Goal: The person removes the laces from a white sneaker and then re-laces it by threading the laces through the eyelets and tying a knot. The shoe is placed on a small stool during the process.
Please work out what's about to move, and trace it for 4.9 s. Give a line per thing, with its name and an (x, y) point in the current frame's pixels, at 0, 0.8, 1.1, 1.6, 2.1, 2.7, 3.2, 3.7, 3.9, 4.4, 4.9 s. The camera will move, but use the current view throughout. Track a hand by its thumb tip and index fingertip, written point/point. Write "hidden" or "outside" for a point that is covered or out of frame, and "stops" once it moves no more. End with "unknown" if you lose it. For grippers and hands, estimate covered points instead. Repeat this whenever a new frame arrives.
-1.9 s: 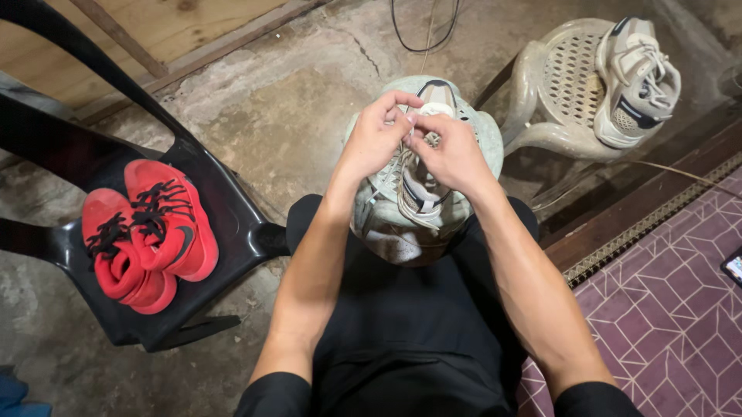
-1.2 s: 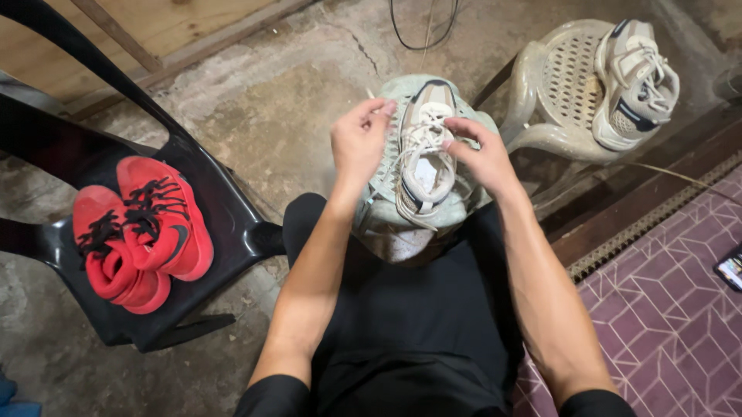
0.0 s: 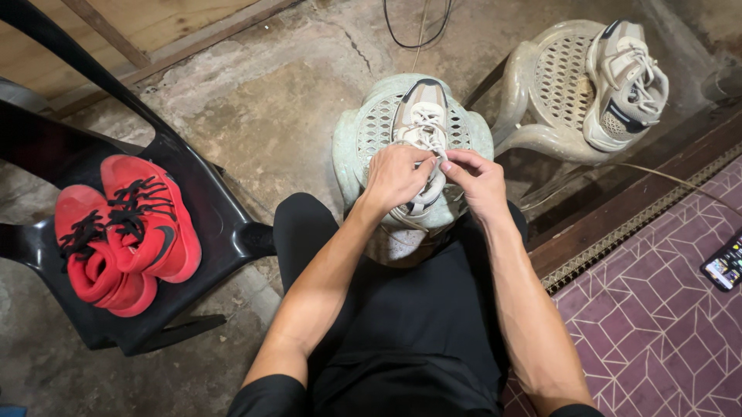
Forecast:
white shoelace: (434, 141) (434, 140) (436, 146) (452, 159) (426, 134) stops
left hand: (432, 160)/(433, 164) (435, 158)/(434, 155) (423, 165)/(421, 140) (406, 163)/(401, 130) (414, 156)/(413, 151) (423, 162)/(423, 150) (418, 165)/(415, 158) (418, 163)/(415, 156) (419, 164)/(419, 153) (414, 162)/(417, 147) (393, 146)/(386, 186)
right hand: (445, 166)/(444, 156) (448, 162)/(445, 153) (454, 149)/(452, 148) (579, 135)/(575, 124) (439, 135)/(435, 117) (442, 131)/(433, 121) (432, 163)/(434, 124) (430, 170)/(434, 129) (425, 165)/(427, 147) (424, 163)/(432, 151) (469, 154)/(454, 189)

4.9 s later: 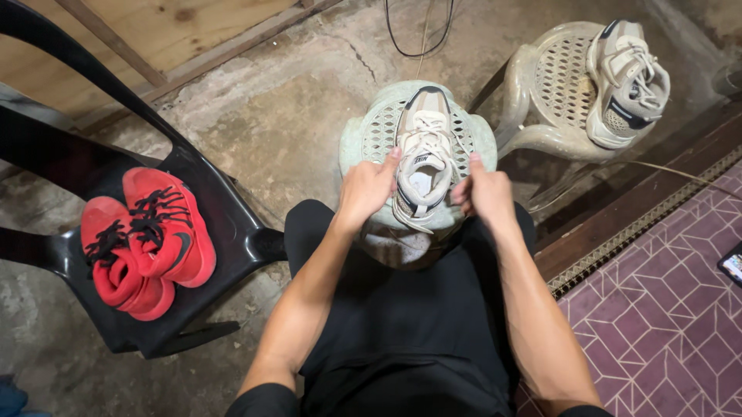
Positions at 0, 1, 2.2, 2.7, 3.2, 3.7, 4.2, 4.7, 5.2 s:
white shoelace: (427, 141) (436, 141) (419, 159) (426, 154) (424, 153) (430, 143) (425, 145) (421, 146) (429, 146)
left hand: (398, 152)/(392, 190) (428, 130)/(428, 126) (356, 150)/(347, 159) (409, 158)/(408, 156) (403, 146)/(396, 163) (426, 153)/(432, 146) (424, 153)/(418, 150) (421, 146)/(417, 144) (423, 145)/(417, 151)
right hand: (472, 158)/(458, 192) (462, 106)/(449, 112) (480, 155)/(478, 149) (438, 175)/(447, 168) (458, 151)/(451, 163) (437, 148)/(430, 142) (433, 148)/(427, 152) (421, 160)/(421, 158) (427, 156)/(440, 139)

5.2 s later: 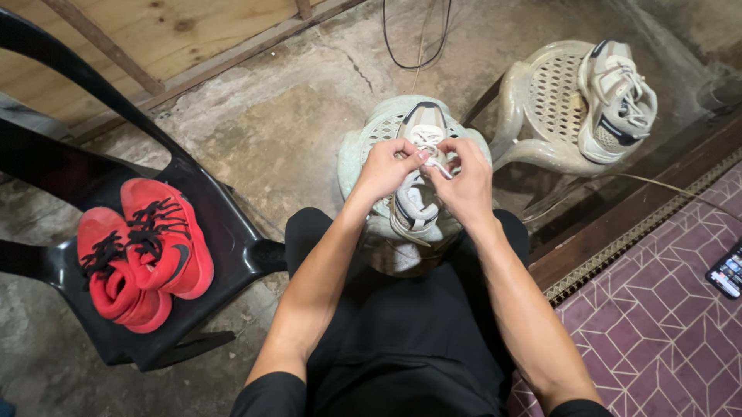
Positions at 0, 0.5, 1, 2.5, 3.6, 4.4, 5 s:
white and beige sneaker: (420, 168) (420, 168) (420, 168) (551, 88) (574, 82) stops
white and beige sneaker: (616, 101) (616, 101) (616, 101) (616, 101) (632, 80) (615, 136) (502, 178)
white shoelace: (430, 156) (427, 164) (426, 167) (592, 69) stops
left hand: (424, 155)/(418, 161) (405, 160)/(401, 164) (394, 171)/(387, 169) (544, 170)/(530, 102) (607, 119)/(621, 70) (608, 179)/(580, 137) (468, 198)/(466, 171)
right hand: (428, 168)/(442, 150) (454, 167)/(461, 165) (466, 176)/(475, 171) (553, 142)/(564, 119) (612, 126)/(647, 116) (600, 201)/(623, 193) (478, 232)/(491, 212)

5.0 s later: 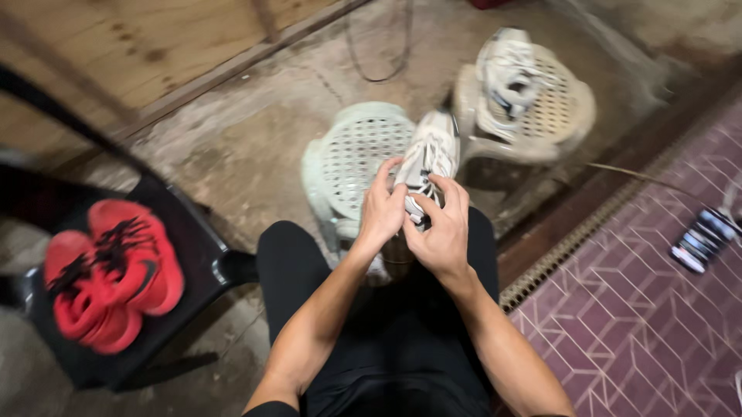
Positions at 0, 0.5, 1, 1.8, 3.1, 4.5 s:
white and beige sneaker: (429, 164) (359, 162) (353, 164) stops
white shoelace: (431, 153) (431, 153) (393, 164) (393, 140) (411, 154) (378, 155)
left hand: (399, 187)/(399, 162) (347, 189)/(338, 169) (383, 185)/(382, 145) (338, 113)/(347, 116) (342, 155)/(348, 146) (371, 151)/(375, 159)
right hand: (405, 217)/(413, 196) (360, 214)/(358, 203) (413, 141)/(407, 150) (435, 129)/(430, 129) (468, 147)/(466, 146) (373, 157)/(379, 157)

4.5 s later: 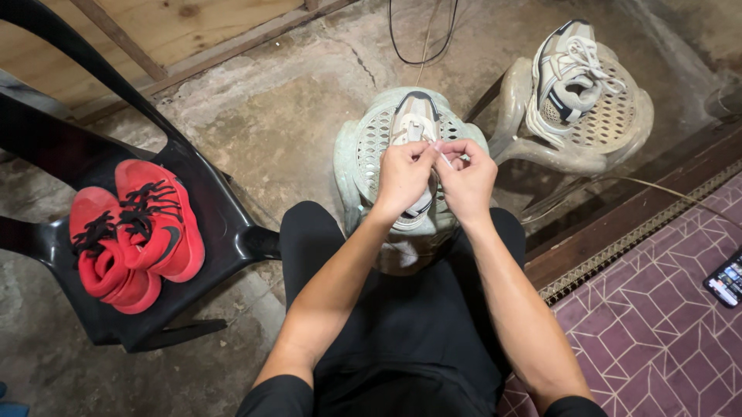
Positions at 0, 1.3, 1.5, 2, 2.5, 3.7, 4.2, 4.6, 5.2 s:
white and beige sneaker: (413, 156) (424, 156) stops
white shoelace: (436, 148) (444, 131) (446, 125) (450, 122) (441, 118) (426, 122) (371, 116) (424, 127) (459, 143)
left hand: (437, 145)/(436, 153) (425, 135)/(425, 136) (434, 135)/(432, 131) (435, 135)/(434, 127) (435, 134)/(433, 127) (407, 104)/(403, 103) (274, 47)/(261, 42) (413, 123)/(403, 124) (455, 124)/(471, 126)
right hand: (437, 151)/(442, 151) (456, 122)/(453, 125) (448, 130)/(450, 129) (452, 124)/(450, 123) (446, 120)/(445, 115) (429, 147)/(435, 123) (428, 146)/(437, 121) (428, 146)/(438, 125) (467, 137)/(463, 100)

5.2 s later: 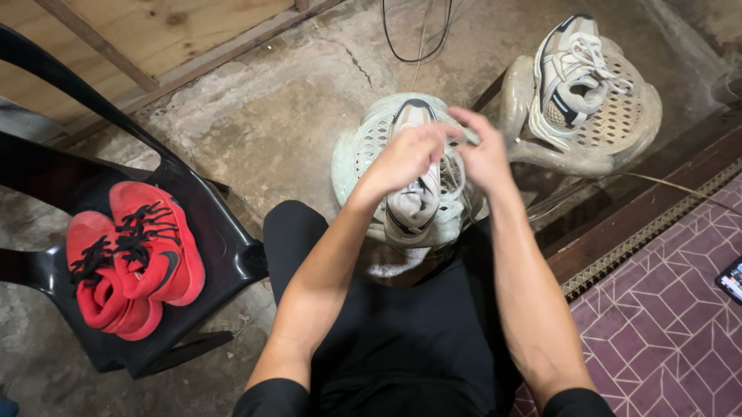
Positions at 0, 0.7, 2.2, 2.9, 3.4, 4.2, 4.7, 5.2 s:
white shoelace: (450, 156) (421, 138) (417, 141) stops
left hand: (444, 141)/(461, 141) (409, 141)/(412, 125) (407, 139)/(407, 132) stops
right hand: (458, 150)/(452, 112) (430, 135)/(432, 131) (424, 143)/(425, 142) (422, 139)/(425, 137) (419, 141)/(422, 139) stops

